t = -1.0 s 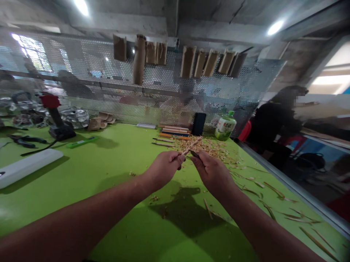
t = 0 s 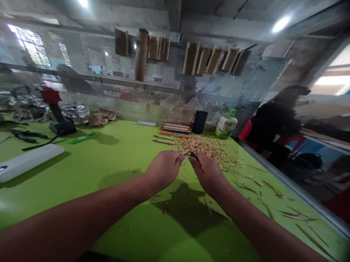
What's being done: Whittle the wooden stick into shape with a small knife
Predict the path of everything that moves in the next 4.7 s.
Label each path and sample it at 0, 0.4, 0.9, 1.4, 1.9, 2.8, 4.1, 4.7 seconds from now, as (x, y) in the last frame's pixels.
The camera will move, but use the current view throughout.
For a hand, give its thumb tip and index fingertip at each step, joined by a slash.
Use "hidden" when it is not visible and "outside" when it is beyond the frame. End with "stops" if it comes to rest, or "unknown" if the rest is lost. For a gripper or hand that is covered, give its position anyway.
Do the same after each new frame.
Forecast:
thin carved wooden stick: (184, 154) (184, 155) (184, 156) (184, 156) (183, 156) (184, 144) (189, 149) (191, 149)
small black and red knife: (196, 158) (196, 159) (198, 165) (199, 174) (196, 167) (197, 161) (196, 160) (193, 161)
left hand: (182, 156)/(176, 166) (184, 157)/(176, 167) (184, 157)/(175, 167) (184, 157)/(176, 167) (183, 157)/(175, 167) (185, 152)/(186, 155) (186, 158)/(189, 158) (193, 160)/(185, 157)

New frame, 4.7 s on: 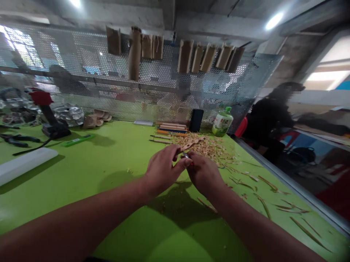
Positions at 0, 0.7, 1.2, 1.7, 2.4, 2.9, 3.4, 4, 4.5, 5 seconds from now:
thin carved wooden stick: (186, 148) (184, 147) (186, 151) (186, 147) (183, 146) (179, 147) (177, 146) (179, 148) stops
small black and red knife: (190, 160) (190, 163) (190, 161) (190, 158) (191, 156) (193, 155) (190, 153) stops
left hand: (189, 159)/(181, 156) (186, 155)/(178, 156) (188, 158)/(180, 158) (187, 155)/(180, 161) (185, 157)/(184, 162) (178, 157)/(180, 158) (180, 152)/(182, 155) (182, 153)/(178, 162) (182, 156)/(178, 162) (183, 154)/(181, 163)
right hand: (185, 161)/(185, 163) (179, 161)/(187, 168) (182, 163)/(190, 170) (186, 158)/(189, 164) (188, 156)/(191, 160) (183, 155)/(191, 162) (184, 155)/(183, 156) (188, 153)/(193, 161) (187, 153)/(191, 161) (188, 153)/(191, 159)

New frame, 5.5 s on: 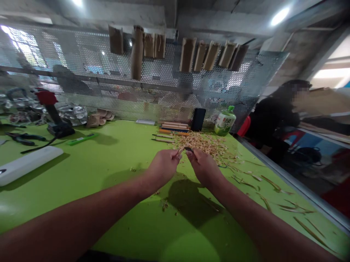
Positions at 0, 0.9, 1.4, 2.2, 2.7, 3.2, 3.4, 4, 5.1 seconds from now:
thin carved wooden stick: (180, 151) (180, 153) (181, 150) (184, 144) (185, 144) (185, 145) (185, 145) (188, 149) (182, 145)
small black and red knife: (191, 151) (196, 168) (191, 157) (192, 153) (191, 153) (191, 153) (191, 153) (192, 157) (188, 150)

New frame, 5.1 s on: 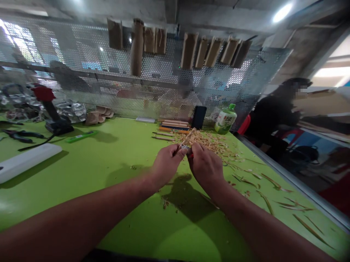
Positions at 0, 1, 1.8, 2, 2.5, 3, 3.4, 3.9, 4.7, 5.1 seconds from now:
thin carved wooden stick: (183, 143) (184, 144) (184, 146) (184, 148) (183, 149) (183, 152) (185, 143) (188, 143) stops
small black and red knife: (189, 148) (194, 148) (193, 148) (193, 148) (194, 153) (194, 153) (197, 151) (195, 154) stops
left hand: (187, 149)/(183, 158) (187, 150)/(187, 155) (186, 152)/(188, 157) (183, 152)/(184, 161) (184, 153)/(183, 163) (186, 156)/(184, 166) (186, 150)/(188, 154) (190, 152)/(194, 148) stops
right hand: (190, 151)/(192, 155) (190, 150)/(194, 155) (189, 149)/(194, 156) (189, 149)/(193, 157) (187, 149)/(193, 161) (188, 152)/(195, 163) (190, 151)/(191, 155) (189, 153)/(190, 156) (193, 156)/(189, 153) (193, 155)/(189, 152)

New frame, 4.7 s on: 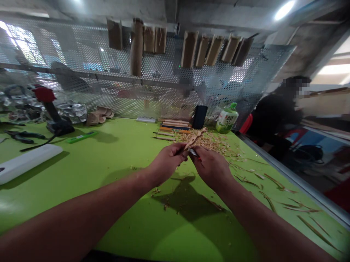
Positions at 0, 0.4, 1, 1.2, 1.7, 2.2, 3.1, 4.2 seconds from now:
thin carved wooden stick: (189, 144) (189, 145) (190, 145) (189, 146) (187, 143) (183, 146) (186, 146) (197, 152)
small black and red knife: (195, 154) (195, 154) (194, 154) (192, 154) (190, 149) (199, 150) (209, 152) (208, 155)
left hand: (191, 154)/(195, 149) (191, 154)/(195, 150) (192, 155)/(190, 154) (193, 154)/(184, 157) (189, 150)/(182, 159) (185, 154)/(186, 158) (183, 146)/(179, 146) (196, 162)/(194, 165)
right hand: (194, 156)/(190, 153) (194, 155)/(189, 152) (193, 156)/(192, 157) (190, 155)/(190, 158) (192, 152)/(190, 149) (194, 149)/(196, 148) (194, 147)/(197, 153) (198, 144)/(199, 147)

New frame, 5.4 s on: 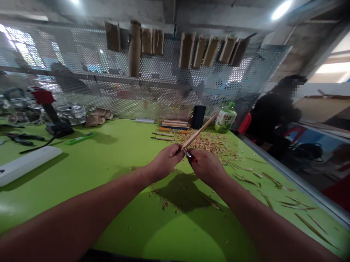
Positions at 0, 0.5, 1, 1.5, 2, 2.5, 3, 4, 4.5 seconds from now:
thin carved wooden stick: (193, 138) (193, 138) (192, 138) (189, 138) (188, 137) (189, 137) (191, 139) (184, 135) (185, 139)
right hand: (190, 156)/(185, 154) (191, 158)/(186, 156) (190, 157)/(187, 159) (192, 156)/(190, 156) (192, 154)/(189, 149) (188, 157)/(184, 155) (190, 156)/(187, 154) (192, 153)/(186, 145) (186, 152)/(185, 153)

